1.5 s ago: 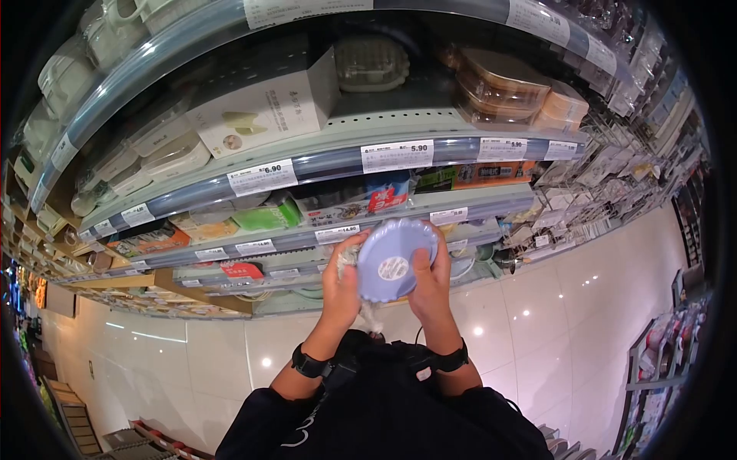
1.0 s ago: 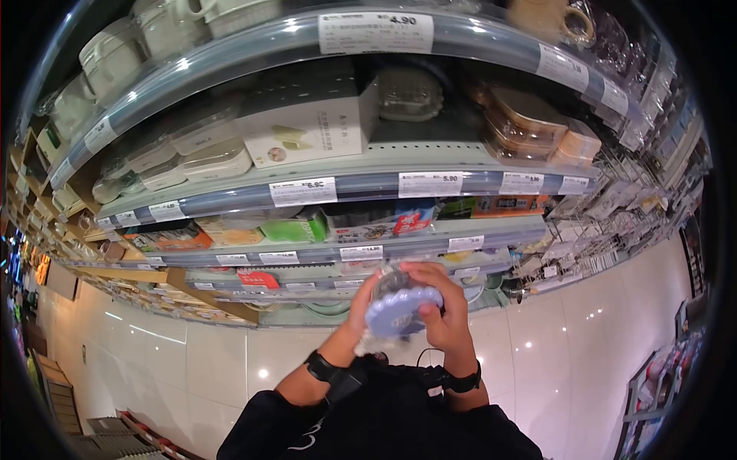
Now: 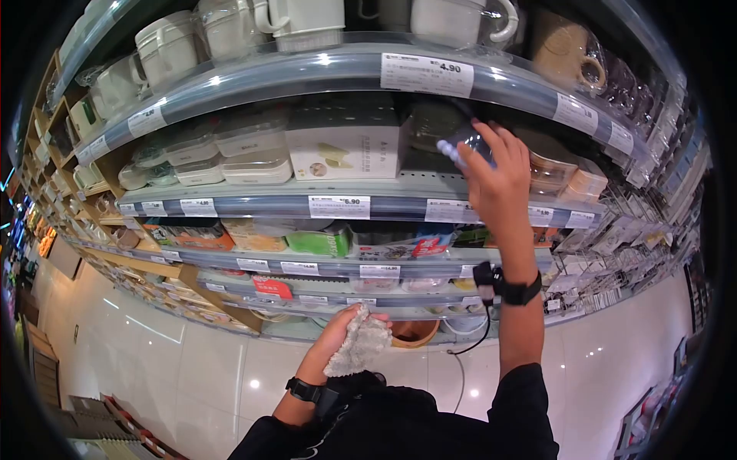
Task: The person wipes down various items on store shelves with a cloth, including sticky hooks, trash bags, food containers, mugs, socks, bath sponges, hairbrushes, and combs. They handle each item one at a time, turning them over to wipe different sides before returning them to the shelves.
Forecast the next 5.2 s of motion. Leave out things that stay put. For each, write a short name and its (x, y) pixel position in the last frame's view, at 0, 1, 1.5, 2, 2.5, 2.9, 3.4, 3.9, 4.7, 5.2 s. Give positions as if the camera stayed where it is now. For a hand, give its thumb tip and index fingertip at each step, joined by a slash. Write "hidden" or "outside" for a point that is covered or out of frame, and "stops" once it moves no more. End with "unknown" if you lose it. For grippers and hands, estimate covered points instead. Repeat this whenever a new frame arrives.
light gray cleaning cloth: (360, 343) (222, 349) (149, 344) (134, 308) (125, 287) (120, 284) (86, 263) (94, 271) (101, 275) (101, 279)
gray mug with mint handle: hidden (117, 202) (117, 202) (117, 202) (114, 198) (96, 223) (91, 254) (95, 255) (101, 265) (103, 261)
left hand: (357, 307)/(380, 314) (220, 320)/(228, 326) (145, 320)/(149, 328) (130, 288)/(135, 296) (124, 267)/(128, 272) (120, 264)/(123, 268) (87, 238)/(96, 240) (96, 246)/(103, 244) (109, 264)/(109, 245) (109, 265)/(110, 240)
right hand: (470, 166)/(470, 150) (217, 292)/(213, 286) (121, 258)/(116, 252) (110, 227)/(118, 208) (112, 196)/(112, 203) (96, 234)/(95, 242) (93, 271)/(100, 281) (98, 268)/(98, 251) (102, 278)/(99, 256) (100, 270)/(108, 249)

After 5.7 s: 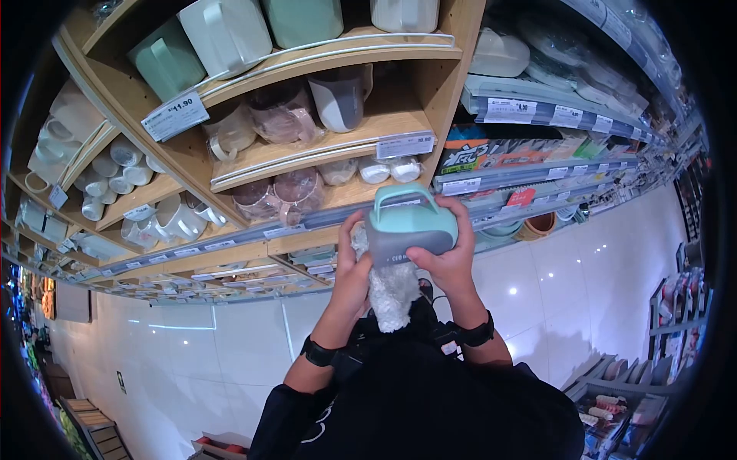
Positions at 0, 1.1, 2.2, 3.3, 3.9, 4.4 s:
light gray cleaning cloth: (389, 290) hidden hidden (381, 293) (327, 254) (353, 265)
gray mug with mint handle: (410, 229) (392, 257) (403, 263) (456, 214) (379, 242) (373, 225)
left hand: (378, 250)/(359, 217) (380, 278)/(393, 252) (402, 330)/(415, 274) (367, 296)/(378, 284) (318, 212)/(329, 198) (332, 228)/(335, 211)
right hand: (404, 254)/(428, 204) (394, 267)/(410, 228) (401, 260)/(419, 230) (479, 213)/(480, 191) (391, 284)/(397, 223) (386, 267)/(399, 227)

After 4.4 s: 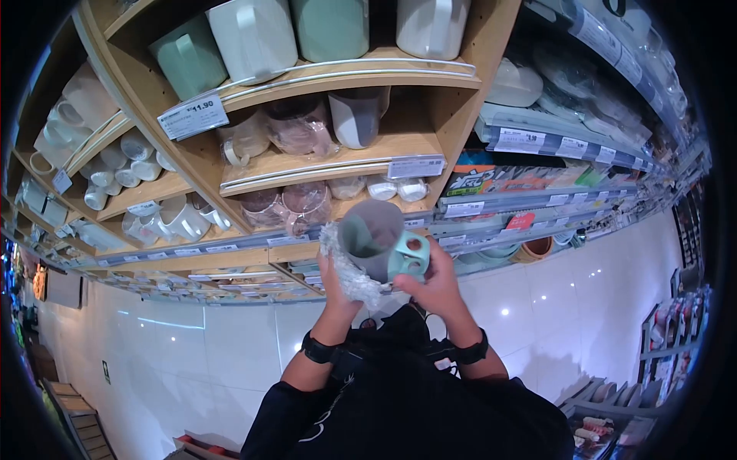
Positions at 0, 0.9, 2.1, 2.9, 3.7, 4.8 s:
light gray cleaning cloth: (357, 279) (335, 268) (305, 308) (308, 353) (185, 343) hidden
gray mug with mint handle: (379, 243) (422, 120) (417, 127) stops
white mug with red logo: (181, 219) (181, 219) (181, 219) (181, 219) (179, 223) (157, 299)
left hand: (340, 242)/(343, 225) (306, 262)/(309, 248) (277, 297)/(283, 285) (293, 346)/(285, 333) (183, 343)/(177, 329) (162, 316)/(167, 281)
right hand: (390, 285)/(404, 246) (404, 139)/(438, 109) (426, 237)/(431, 232) (334, 307)/(333, 303) (186, 234)/(193, 235) (180, 286)/(188, 306)

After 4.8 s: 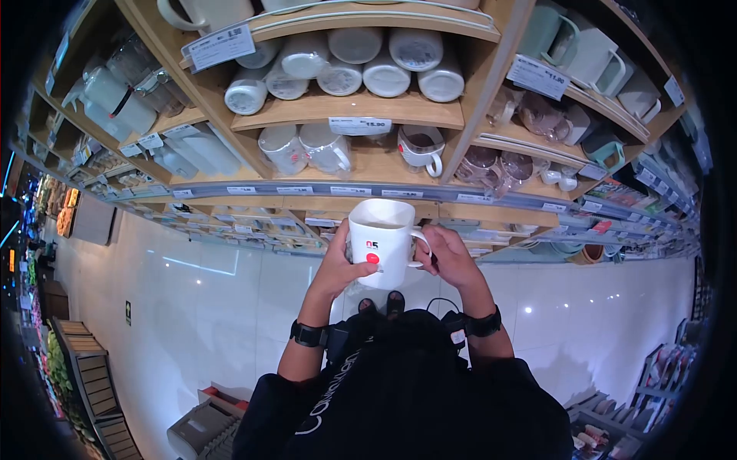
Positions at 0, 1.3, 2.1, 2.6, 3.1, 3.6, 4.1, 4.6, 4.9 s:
light gray cleaning cloth: hidden (409, 246) (430, 249) (434, 282) (422, 265) (422, 227) (389, 221) (357, 216) (379, 222)
white mug with red logo: (381, 243) (438, 258) (464, 264) (463, 273) (438, 253) (436, 259) (413, 266) (350, 264) (355, 263)
left hand: (376, 264)/(366, 221) (403, 262)/(401, 230) (422, 295)/(442, 265) (431, 301)/(439, 272) (442, 266)/(429, 265) (389, 227)/(401, 229) (380, 228)/(397, 224) (341, 230)/(368, 238) (374, 267)/(384, 287)
right hand: (430, 229)/(425, 253) (464, 248)/(472, 262) (470, 231)/(467, 252) (463, 232)/(460, 249) (462, 236)/(461, 251) (463, 231)/(451, 238) (437, 243)/(428, 258) (372, 289)/(384, 271) (377, 292)/(390, 285)

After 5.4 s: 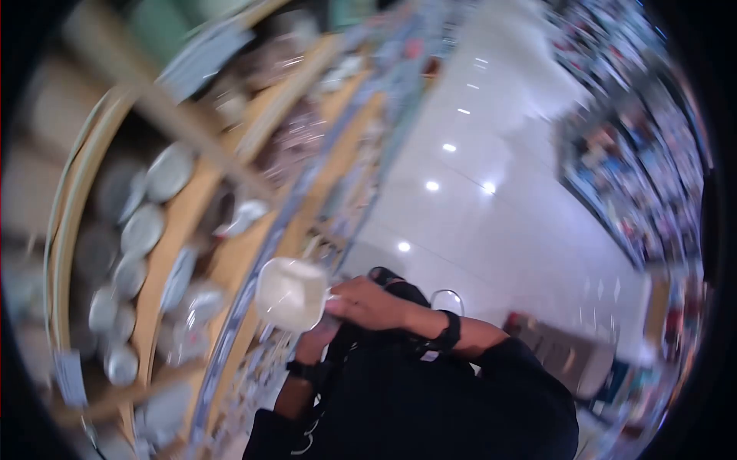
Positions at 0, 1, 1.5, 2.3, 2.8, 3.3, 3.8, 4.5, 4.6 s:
light gray cleaning cloth: (295, 303) (308, 327) (391, 268) (648, 214) (665, 195) (664, 200) (669, 205) (673, 199) (674, 198)
white mug with red logo: (291, 294) (215, 260) (215, 260) hidden hidden hidden hidden hidden hidden
left hand: (311, 298)/(329, 291) (288, 330)/(299, 320) (374, 267)/(389, 257) (643, 212)/(651, 201) (661, 200)/(670, 201) (662, 193)/(663, 199) (668, 190)/(668, 190) (680, 161)/(678, 154) (679, 162)/(678, 158)
right hand: (327, 308)/(331, 307) (244, 273)/(248, 264) (494, 190)/(497, 193) (658, 205)/(662, 202) (668, 199)/(673, 196) (665, 200)/(669, 195) (668, 205)/(670, 203) (673, 199)/(674, 197) (674, 198)/(675, 196)

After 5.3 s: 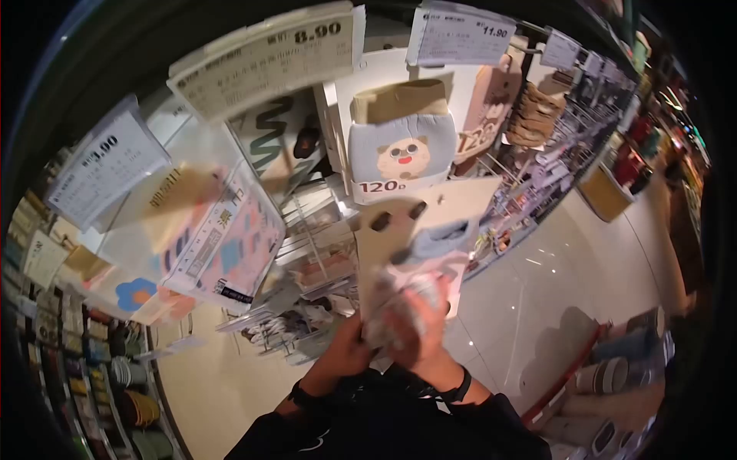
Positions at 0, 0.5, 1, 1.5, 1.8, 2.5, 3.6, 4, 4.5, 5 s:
light gray cleaning cloth: (397, 313) (382, 350) (400, 352) (499, 353) (482, 388) (415, 406) (467, 397) (487, 393) (428, 355) (470, 214)
pink patterned socks on card: (417, 259) (372, 295) (432, 303) (460, 320) (455, 334) (437, 311) (449, 385) (358, 303) (375, 281) (424, 211)
left hand: (384, 341)/(385, 308) (350, 358)/(355, 326) (387, 356)/(393, 329) (420, 366)/(429, 335) (411, 361)/(423, 317) (411, 366)/(424, 343) (417, 407)/(418, 352) (339, 353)/(336, 307) (362, 326)/(350, 287) (411, 264)/(388, 215)
right hand: (388, 327)/(384, 314) (377, 355)/(374, 323) (406, 368)/(417, 334) (487, 368)/(524, 337) (475, 392)/(490, 359) (402, 413)/(443, 381) (440, 374)/(438, 365) (484, 381)/(496, 359) (436, 345)/(419, 304) (463, 218)/(463, 122)

